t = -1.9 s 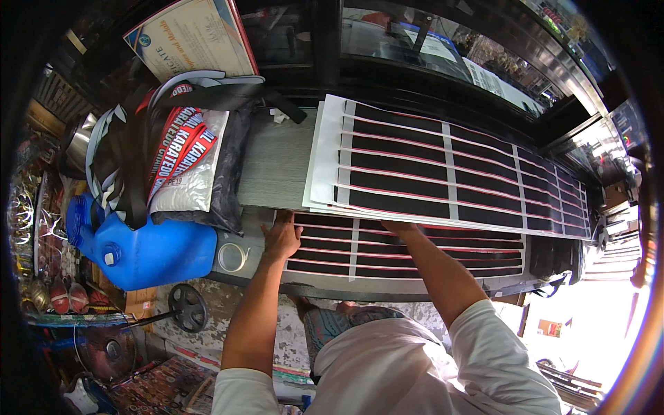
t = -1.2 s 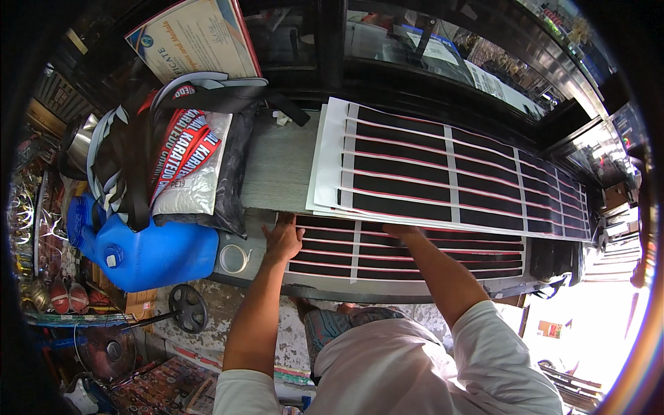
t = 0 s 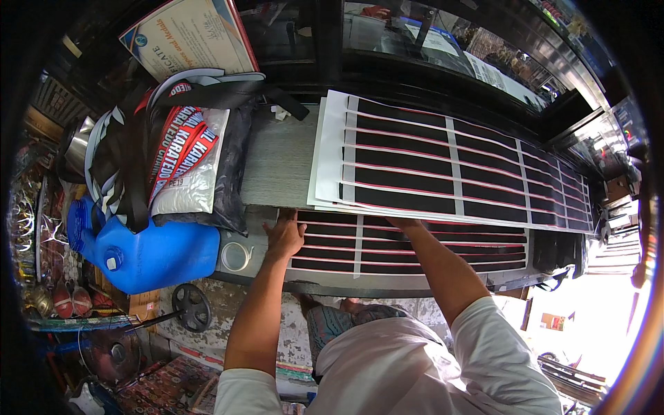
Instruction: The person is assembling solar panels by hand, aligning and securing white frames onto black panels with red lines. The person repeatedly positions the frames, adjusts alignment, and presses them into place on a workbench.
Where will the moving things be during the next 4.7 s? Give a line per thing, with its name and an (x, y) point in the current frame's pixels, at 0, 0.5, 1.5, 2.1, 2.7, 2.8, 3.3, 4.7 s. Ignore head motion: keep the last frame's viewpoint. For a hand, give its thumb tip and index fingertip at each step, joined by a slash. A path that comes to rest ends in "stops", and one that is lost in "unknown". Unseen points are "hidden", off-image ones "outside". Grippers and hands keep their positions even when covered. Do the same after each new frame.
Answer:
left hand: (303, 226)/(294, 206) (330, 228)/(321, 209) (332, 224)/(327, 210) (332, 223)/(328, 207) (336, 221)/(330, 205) (334, 224)/(327, 204) (335, 224)/(327, 203) (325, 220)/(317, 208)
right hand: (390, 208)/(388, 201) (376, 232)/(370, 216) (365, 209)/(361, 201) (368, 215)/(363, 208) (373, 218)/(365, 211) (370, 216)/(362, 209) (369, 209)/(367, 204) (373, 207)/(372, 201)

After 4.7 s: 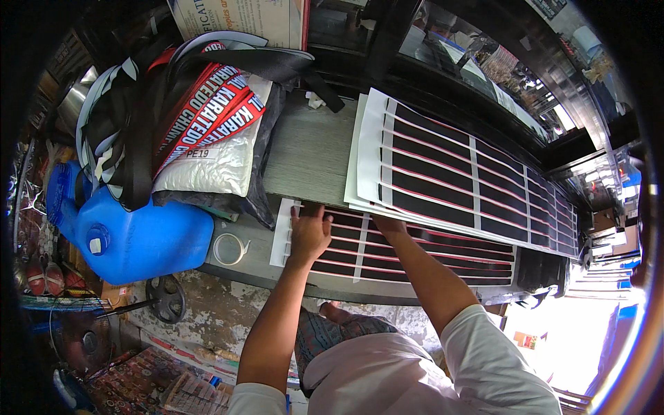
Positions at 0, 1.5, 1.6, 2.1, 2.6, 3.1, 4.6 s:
left hand: (326, 220)/(318, 207) (282, 206)/(282, 210) (283, 206)/(281, 209) (281, 245)/(275, 244) (327, 261)/(320, 265) (335, 265)/(327, 267) (334, 269)/(329, 272)
right hand: (372, 212)/(371, 205) (374, 218)/(370, 210) (372, 218)/(369, 210) (390, 243)/(392, 229) (401, 294)/(402, 282) (376, 288)/(374, 277) (352, 283)/(355, 271)

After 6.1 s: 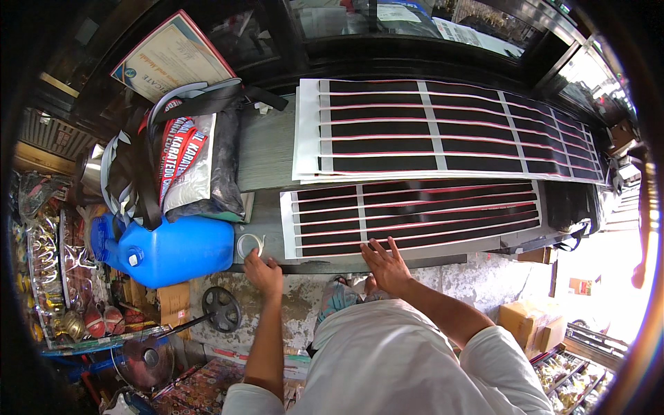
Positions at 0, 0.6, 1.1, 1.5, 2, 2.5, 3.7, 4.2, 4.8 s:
roll of masking tape: (249, 246) (270, 288) (306, 305) (345, 298) (432, 286) (473, 287) (483, 270) (462, 265) (440, 271)
white sheet with black red-edged strips: (420, 215) (420, 215) (420, 215) (420, 215) (425, 213) (403, 219) stops
left hand: (269, 259)/(260, 251) (279, 284)/(281, 281) (310, 305)/(313, 303) (290, 248)/(280, 246) (274, 223)/(271, 236) (311, 220)/(296, 204) (363, 242)/(344, 227) (445, 283)/(439, 248) (434, 280)/(427, 258)
right hand: (372, 275)/(363, 252) (303, 283)/(305, 260) (319, 292)/(323, 288) (366, 295)/(367, 292) (440, 288)/(441, 285) (481, 288)/(481, 286) (486, 272)/(487, 268) (465, 269)/(465, 264) (453, 264)/(452, 261)

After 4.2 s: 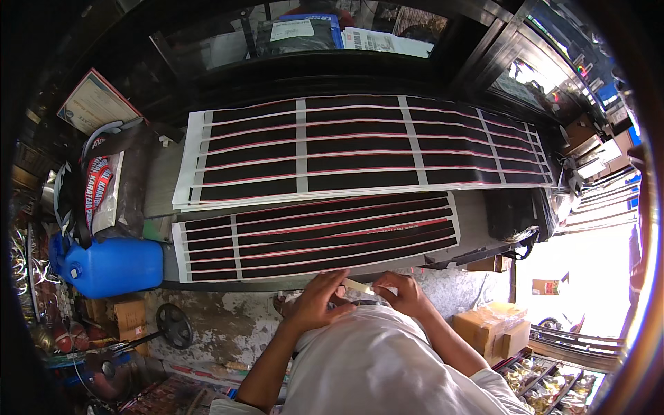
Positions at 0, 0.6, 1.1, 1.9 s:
roll of masking tape: (359, 287) (340, 293) (273, 287) (287, 287)
left hand: (351, 304)/(343, 268) (344, 300)/(338, 277) (269, 262)/(256, 242) (288, 260)/(281, 242)
right hand: (377, 290)/(377, 285) (366, 284)/(365, 281) (377, 246)/(378, 236) (374, 242)/(372, 232)

